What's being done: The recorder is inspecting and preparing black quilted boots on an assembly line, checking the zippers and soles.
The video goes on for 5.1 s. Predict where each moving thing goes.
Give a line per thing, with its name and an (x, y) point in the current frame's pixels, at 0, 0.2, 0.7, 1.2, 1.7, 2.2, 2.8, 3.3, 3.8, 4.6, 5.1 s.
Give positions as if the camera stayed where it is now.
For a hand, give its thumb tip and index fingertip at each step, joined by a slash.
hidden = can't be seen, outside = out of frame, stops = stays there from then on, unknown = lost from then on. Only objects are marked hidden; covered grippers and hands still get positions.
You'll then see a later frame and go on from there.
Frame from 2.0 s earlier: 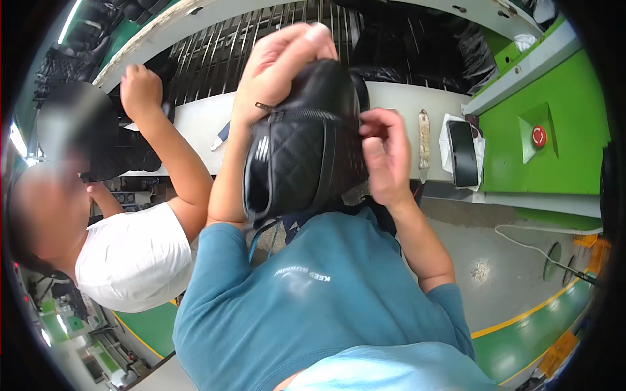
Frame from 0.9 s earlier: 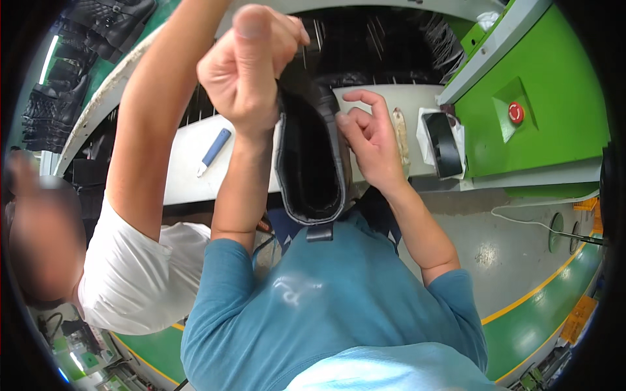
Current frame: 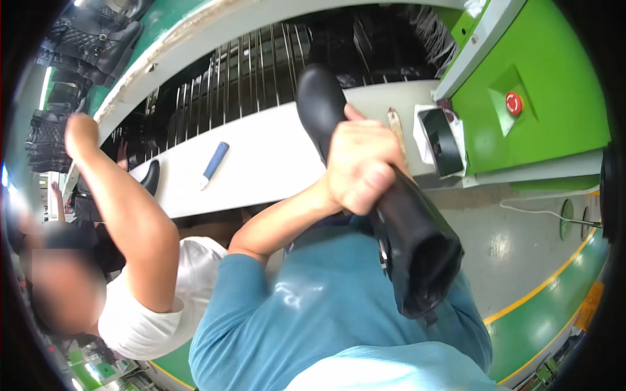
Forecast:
black quilted boot: (383, 200) (391, 194) (365, 181) (386, 191) (408, 188) (360, 213) (335, 221) (342, 223) (335, 224) (335, 227) (330, 238)
black rubber sole: hidden hidden hidden (207, 44) (300, 131) (276, 138) (274, 122) (275, 123) (276, 124) (277, 128) (267, 143)
left hand: (392, 179)/(394, 166) (474, 65)/(436, 44) outside (125, 14)/(107, 23) (273, 80)/(274, 69) (276, 131)/(283, 86) (310, 153)/(284, 98) unknown
right hand: (345, 143)/(335, 130) (369, 112)/(351, 106) (361, 123)/(351, 106) (380, 124)/(363, 109) (394, 122)/(366, 123) (374, 178)/(338, 150) (351, 193)/(322, 158) (348, 197)/(321, 162) (349, 198)/(323, 158) (347, 202)/(341, 157) (339, 212)/(338, 165)

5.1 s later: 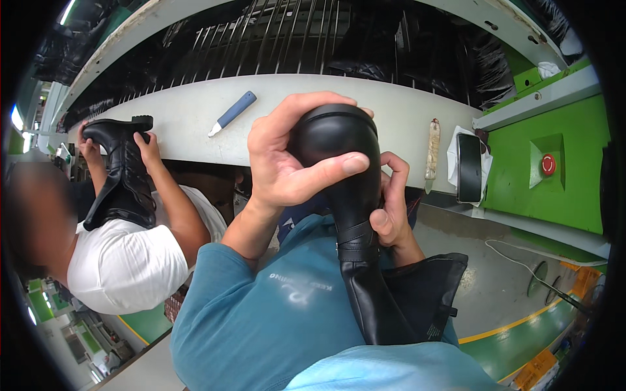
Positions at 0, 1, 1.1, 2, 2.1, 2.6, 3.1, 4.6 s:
black quilted boot: (360, 235) (402, 228) (405, 228) (391, 143) (380, 143) (360, 144) (365, 145) (390, 123)
black rubber sole: (335, 110) (364, 153) (362, 153) (370, 227) (374, 211) (349, 193) (348, 191) (390, 205)
left hand: (360, 166)/(345, 99) (334, 215)/(331, 151) (334, 214)/(332, 153) (326, 236)/(328, 186) (330, 225)/(328, 183) (339, 207)/(333, 170) (345, 201)/(335, 171) (371, 208)/(360, 169)
right hand: (372, 208)/(376, 157) (428, 179)/(434, 156) (428, 177)/(432, 152) (438, 151)/(430, 163) (433, 134)/(429, 153) (357, 198)/(354, 176) (354, 193)/(361, 182) (413, 144)/(433, 91)

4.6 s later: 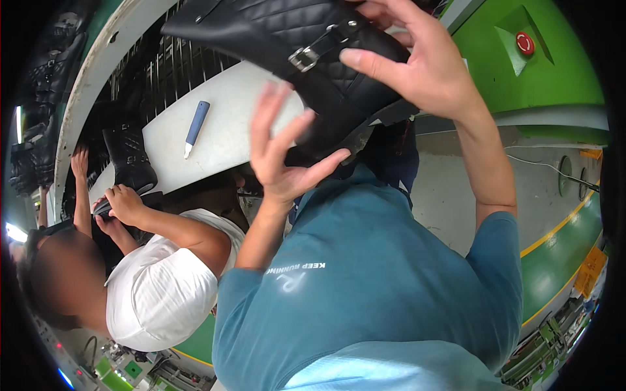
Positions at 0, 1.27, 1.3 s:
black quilted boot: (318, 54) (254, 52) (253, 53)
black rubber sole: (357, 132) (352, 46) (352, 45)
left hand: (347, 146)/(312, 110) (295, 78)/(299, 1) (296, 77)/(299, 2)
right hand: (351, 62)/(345, 5) (360, 22)/outside (363, 21)/outside

